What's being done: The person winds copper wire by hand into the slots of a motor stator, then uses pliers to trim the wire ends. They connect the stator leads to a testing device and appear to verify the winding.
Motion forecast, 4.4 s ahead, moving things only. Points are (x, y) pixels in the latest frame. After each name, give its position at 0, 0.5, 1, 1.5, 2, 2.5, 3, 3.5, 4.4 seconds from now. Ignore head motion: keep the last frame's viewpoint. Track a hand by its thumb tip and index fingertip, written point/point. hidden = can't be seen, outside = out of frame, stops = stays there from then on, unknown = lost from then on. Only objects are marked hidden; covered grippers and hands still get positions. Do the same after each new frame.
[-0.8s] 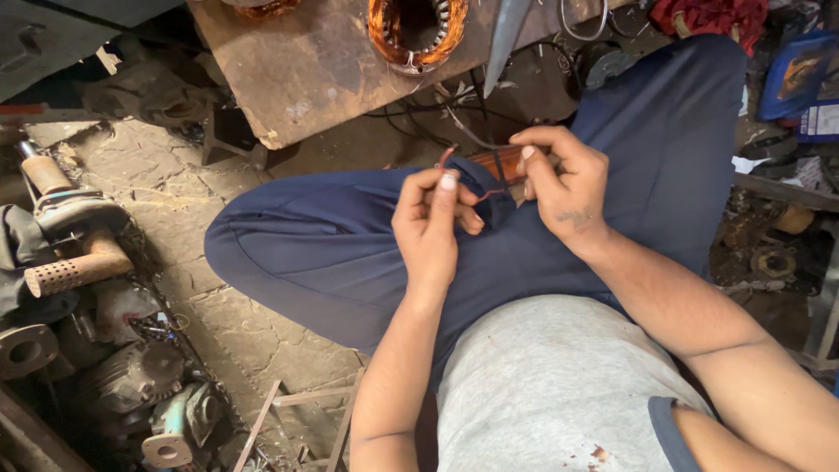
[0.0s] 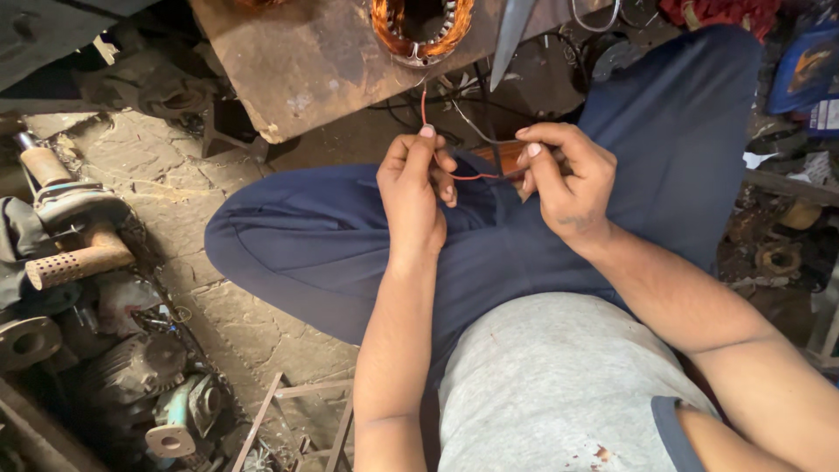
red and black test lead wires: (505, 177) (503, 173) (502, 171) (504, 172) (501, 169) (503, 168) (510, 152) (515, 99) (499, 72)
left hand: (424, 127)/(436, 146) (424, 126)/(436, 143) (426, 126)/(437, 144) (425, 124)/(438, 141) (423, 123)/(435, 138) (424, 125)/(436, 139) (424, 125)/(435, 141) (418, 122)/(432, 136) (390, 125)/(415, 131)
right hand: (537, 143)/(525, 136) (542, 138)/(531, 130) (544, 135)/(534, 127) (545, 135)/(535, 127) (547, 132)/(539, 124) (556, 131)/(548, 120) (576, 114)/(574, 97) (598, 11)/outside outside

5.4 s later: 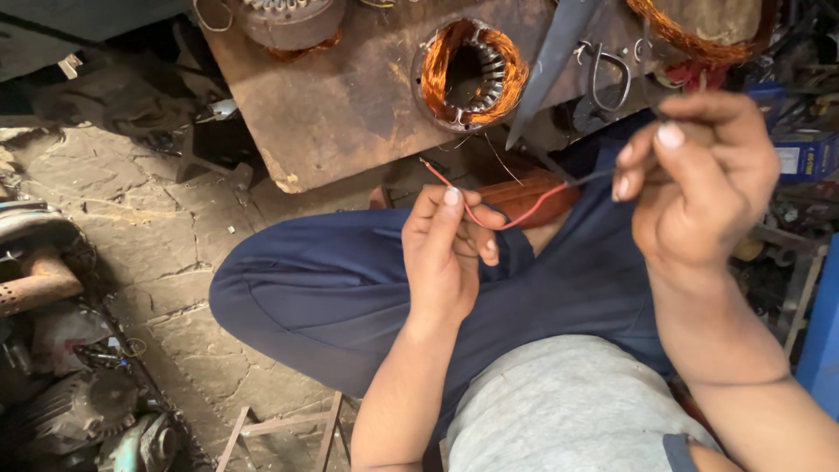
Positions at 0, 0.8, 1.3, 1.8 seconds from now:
red and black test lead wires: (565, 186) (588, 197) (729, 191) hidden
left hand: (449, 196)/(468, 201) (596, 227)/(590, 219) (149, 115)/(116, 103) (110, 142)/(125, 136)
right hand: (671, 135)/(667, 118) (609, 232)/(613, 228) (768, 188)/(765, 197) unknown

